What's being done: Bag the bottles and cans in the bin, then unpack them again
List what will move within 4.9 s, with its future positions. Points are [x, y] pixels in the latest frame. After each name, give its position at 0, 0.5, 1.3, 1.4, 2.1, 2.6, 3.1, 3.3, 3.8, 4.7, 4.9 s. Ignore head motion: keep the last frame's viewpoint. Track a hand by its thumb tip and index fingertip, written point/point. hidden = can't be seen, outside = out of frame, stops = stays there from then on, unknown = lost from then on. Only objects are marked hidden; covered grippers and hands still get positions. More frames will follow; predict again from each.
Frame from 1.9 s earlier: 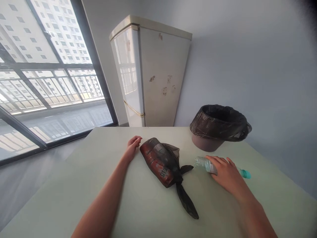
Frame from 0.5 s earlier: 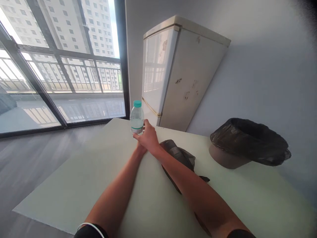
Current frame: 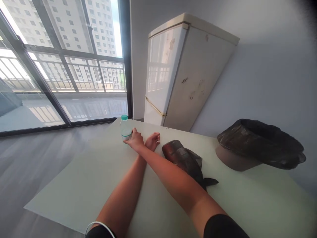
black plastic bag: [184, 161] [184, 161] [189, 158] [190, 155] [185, 159] [188, 159] [192, 162] [191, 161] [187, 164] [193, 163] [194, 167]
left hand: [160, 134]/[159, 135] [167, 142]/[166, 139] [179, 149]/[179, 149] [186, 161]/[187, 158] [179, 162]/[183, 163] [174, 154]/[176, 158] [181, 167]/[186, 166] [176, 158]/[179, 156] [163, 148]/[163, 150] [168, 155]/[171, 148] [177, 167]/[183, 165]
right hand: [126, 142]/[131, 133] [164, 149]/[163, 150] [194, 162]/[194, 165] [197, 161]/[195, 164] [192, 173]/[190, 168] [199, 163]/[196, 165] [199, 169]/[197, 164] [202, 166]/[200, 166] [215, 162]/[212, 160] [200, 167]/[200, 158] [198, 166]/[199, 162]

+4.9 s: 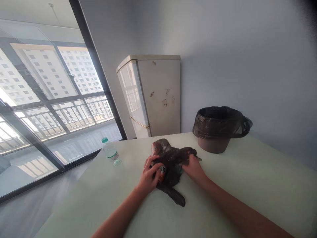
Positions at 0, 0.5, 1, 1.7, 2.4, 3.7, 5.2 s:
clear plastic bottle with teal cap: hidden [180, 167] [193, 157] [204, 158] [200, 159] [199, 154] [199, 154]
left hand: [158, 169]/[163, 166] [156, 164]/[156, 154] [154, 163]/[151, 152] [154, 163]/[152, 153] stops
right hand: [180, 162]/[181, 159] [177, 168]/[175, 160] [190, 153]/[190, 155] [210, 142]/[213, 145] [196, 145]/[200, 144] [192, 148]/[194, 148] [192, 149]/[195, 148]

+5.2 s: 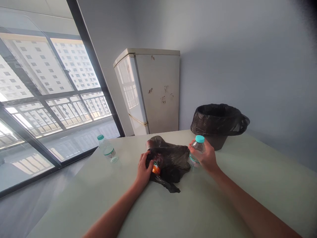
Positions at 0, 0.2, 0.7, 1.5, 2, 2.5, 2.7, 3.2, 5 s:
clear plastic bottle with teal cap: [197, 151] [196, 152] [197, 151] [198, 152] [197, 151] [197, 151] [198, 150] [197, 150] [133, 204]
right hand: [190, 146]/[192, 145] [190, 145]/[193, 145] [190, 146]/[193, 145] [192, 146]/[194, 145] [190, 146]/[193, 145] [191, 146]/[193, 144] [194, 143]/[196, 141] [192, 144]/[193, 142] [142, 186]/[160, 162]

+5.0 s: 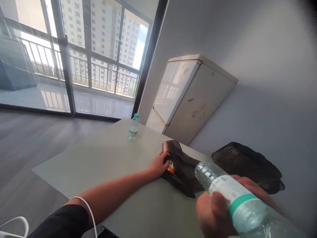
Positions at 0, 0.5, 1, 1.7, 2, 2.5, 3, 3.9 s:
clear plastic bottle with teal cap: [237, 200] [108, 141] [112, 141] stops
black plastic bag: [183, 168] [186, 170] [188, 174] [189, 169] [188, 167] [190, 170] [190, 178] [187, 176]
orange soda can: [170, 167] [170, 167] [170, 167] [174, 172] [180, 173] [162, 175] [134, 164] [135, 163]
left hand: [170, 160]/[171, 156] [168, 160]/[171, 156] [169, 160]/[171, 156] [167, 170]/[177, 160] [167, 169]/[176, 161] [173, 166]/[172, 165] [173, 188]/[179, 189] [174, 177]/[180, 173]
right hand: [200, 183]/[228, 174] [102, 154]/[111, 144] [151, 171]/[149, 169] [180, 181]/[171, 170] [180, 179]/[184, 168] [161, 182]/[169, 166] [131, 165]/[137, 154] [174, 175]/[174, 183]

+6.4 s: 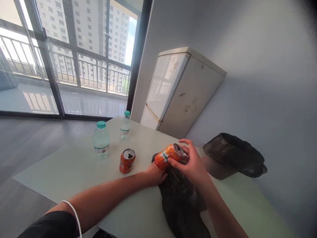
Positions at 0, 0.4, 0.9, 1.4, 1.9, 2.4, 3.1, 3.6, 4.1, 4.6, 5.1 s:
black plastic bag: hidden [182, 192] [182, 194] [179, 188] [169, 187] [170, 182] [175, 173] [177, 178] [180, 182] [180, 190] [179, 168]
orange soda can: [169, 156] [143, 141] [140, 139] stops
right hand: [170, 160]/[177, 143] [140, 142]/[147, 131] [148, 146]/[152, 136] [191, 173]/[188, 171] [183, 172]/[185, 166] [182, 165]/[180, 162] [191, 163]/[187, 159] [198, 163]/[191, 154] [209, 176]/[193, 158] [182, 175]/[177, 169] [181, 162]/[179, 157]

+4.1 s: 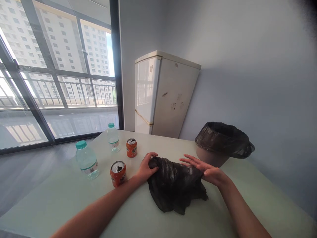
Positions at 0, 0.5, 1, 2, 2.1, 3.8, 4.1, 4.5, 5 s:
black plastic bag: [175, 183] [176, 191] [172, 169] [165, 172] [165, 172] [166, 183] [165, 187] [169, 180] [161, 188]
left hand: [157, 167]/[157, 157] [161, 168]/[160, 156] [157, 169]/[165, 160] [159, 162]/[158, 153] [158, 162]/[157, 151] [166, 185]/[170, 177] [168, 189]/[171, 180] [172, 187]/[172, 186] [160, 164]/[166, 180]
right hand: [200, 170]/[184, 155] [175, 175]/[171, 170] [173, 162]/[172, 157] [177, 166]/[172, 157] [175, 171]/[170, 159] [167, 176]/[166, 162] [161, 175]/[156, 169] [173, 163]/[170, 167] [169, 178]/[157, 168]

